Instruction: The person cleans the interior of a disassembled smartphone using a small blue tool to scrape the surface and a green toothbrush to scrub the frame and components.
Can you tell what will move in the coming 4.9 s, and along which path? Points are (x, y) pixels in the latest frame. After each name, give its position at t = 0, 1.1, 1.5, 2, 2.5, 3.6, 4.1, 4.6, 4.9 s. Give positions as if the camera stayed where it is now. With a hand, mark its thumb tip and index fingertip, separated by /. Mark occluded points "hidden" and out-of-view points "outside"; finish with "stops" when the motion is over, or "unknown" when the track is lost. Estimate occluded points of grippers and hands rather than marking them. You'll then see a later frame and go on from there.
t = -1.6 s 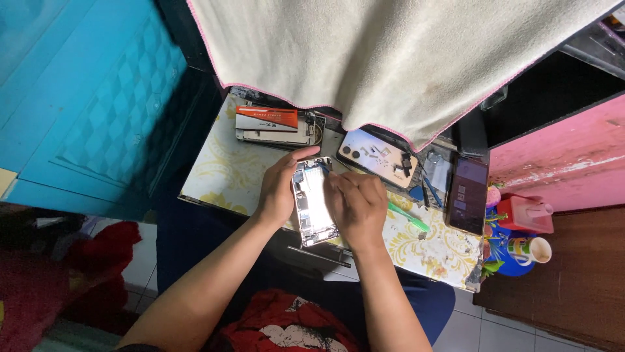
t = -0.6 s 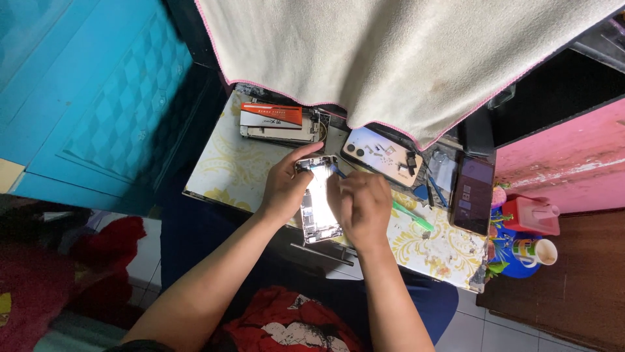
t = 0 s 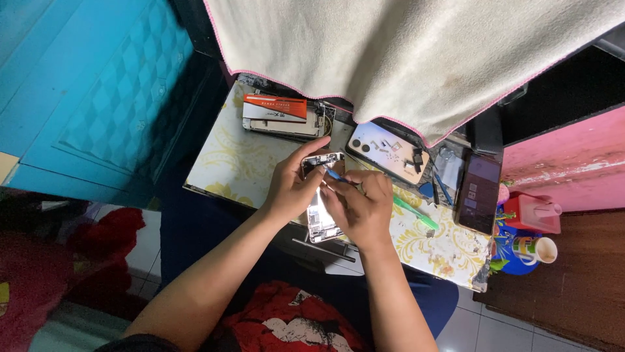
small blue pry tool: (338, 177) (334, 173) (336, 173) (337, 172) (350, 170) (342, 173) (339, 173) (365, 163) hidden
left hand: (320, 173)/(329, 138) (315, 172)/(332, 143) (317, 171)/(334, 142) (317, 171)/(334, 142) (323, 166)/(335, 146) (318, 166)/(337, 146) (303, 165)/(334, 144) (291, 152)/(332, 136) (286, 148)/(325, 134)
right hand: (327, 187)/(328, 183) (339, 178)/(338, 169) (339, 177)/(340, 168) (343, 177)/(342, 170) (358, 175)/(353, 167) (348, 176)/(344, 169) (348, 178)/(345, 173) (371, 168)/(370, 165) (361, 173)/(358, 171)

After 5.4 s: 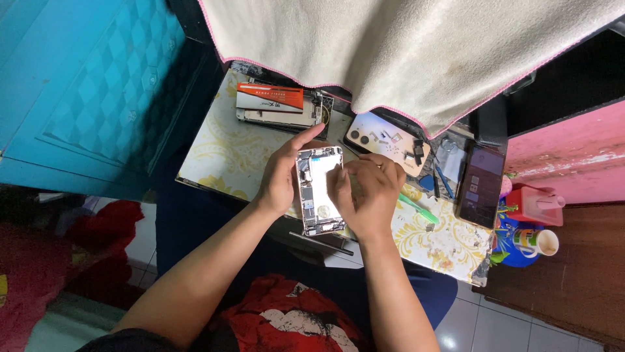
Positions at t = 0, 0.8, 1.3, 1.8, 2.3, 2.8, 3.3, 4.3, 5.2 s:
opened smartphone frame: (320, 191) (319, 180) (310, 180) (305, 182) (296, 173) (302, 176) (326, 149) (324, 177) (322, 156)
small blue pry tool: hidden hidden (339, 179) (352, 177) (356, 157) (356, 157) hidden hidden hidden
thin black metal tool: hidden hidden hidden hidden (333, 167) (341, 154) hidden hidden hidden
left hand: (292, 148)/(319, 125) (294, 149)/(296, 113) (282, 144)/(287, 114) (276, 134)/(278, 115) (289, 193)/(287, 137) (291, 201)/(295, 142) (325, 176)/(297, 126) (326, 154)/(327, 152) (322, 167)/(309, 132)
right hand: (344, 172)/(343, 174) (371, 170)/(352, 169) (372, 180)/(357, 170) (365, 184)/(350, 176) (343, 175)/(345, 170) (365, 159)/(361, 160) (364, 171)/(365, 163) (356, 175)/(352, 157) (339, 176)/(349, 144)

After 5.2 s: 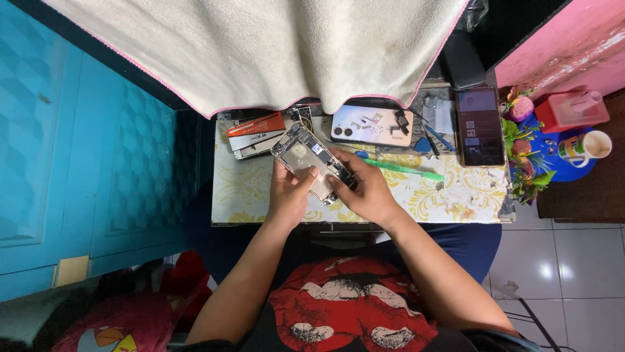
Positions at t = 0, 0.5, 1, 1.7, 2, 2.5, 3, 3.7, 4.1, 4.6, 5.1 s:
left hand: (320, 171)/(298, 145) (310, 171)/(292, 150) (305, 180)/(293, 159) (302, 168)/(291, 161) (307, 162)/(301, 156) (306, 166)/(300, 155) (304, 165)/(299, 156) (303, 161)/(301, 160) (300, 163)/(298, 164) (300, 159)/(299, 160) (303, 164)/(298, 164)

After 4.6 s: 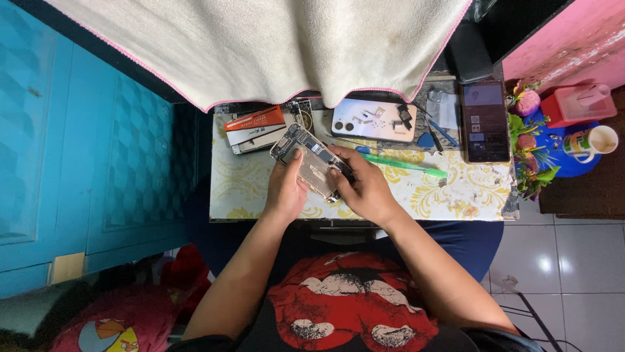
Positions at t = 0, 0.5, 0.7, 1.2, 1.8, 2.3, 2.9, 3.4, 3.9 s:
left hand: (300, 154)/(298, 155) (302, 160)/(298, 159) (304, 157)/(298, 150) (314, 166)/(304, 158) (316, 153)/(311, 151) (315, 155)/(307, 152) (286, 156)/(291, 154) (315, 153)/(314, 149) (310, 154)/(309, 148)
right hand: (335, 166)/(329, 146) (335, 167)/(329, 146) (333, 165)/(331, 147) (328, 164)/(331, 168) (328, 172)/(334, 169) (325, 174)/(331, 167) (323, 174)/(331, 167) (320, 174)/(324, 162) (320, 175)/(324, 161)

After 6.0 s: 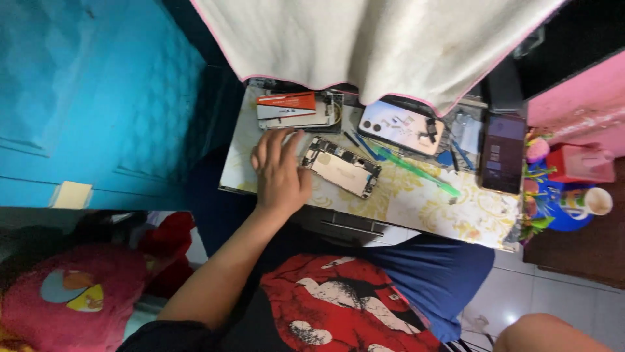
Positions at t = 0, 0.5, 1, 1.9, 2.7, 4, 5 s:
green toothbrush: (417, 171) (417, 171) (417, 171) (411, 208) (366, 209) (369, 198) (382, 172)
left hand: (296, 166)/(302, 134) (295, 171)/(300, 132) (309, 171)/(313, 141) (380, 194)/(374, 164) (346, 177)/(354, 188) (350, 162)/(377, 177) (341, 180)/(317, 149)

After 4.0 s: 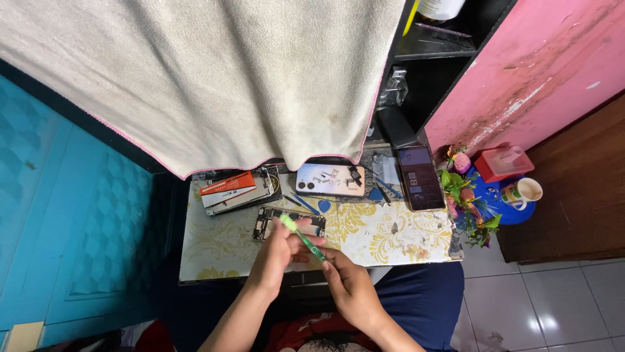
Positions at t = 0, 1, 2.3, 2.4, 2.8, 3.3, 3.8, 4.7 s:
opened smartphone frame: (289, 226) (286, 227) (301, 241) stops
green toothbrush: (311, 246) (319, 219) (322, 224) (323, 221) (322, 220) (309, 220) (335, 215) (332, 215)
left hand: (281, 221)/(314, 226) (281, 238)/(257, 217) (266, 206)/(296, 196) (267, 206)/(291, 201) (264, 207)/(302, 198) (257, 202)/(292, 196) (263, 205)/(306, 198) (269, 204)/(307, 199)
right hand: (324, 265)/(313, 252) (310, 249)/(328, 238) (337, 227)/(338, 228) (335, 224)/(337, 231) (327, 227)/(341, 233) (320, 224)/(329, 226) (343, 218)/(352, 221) (337, 219)/(350, 223)

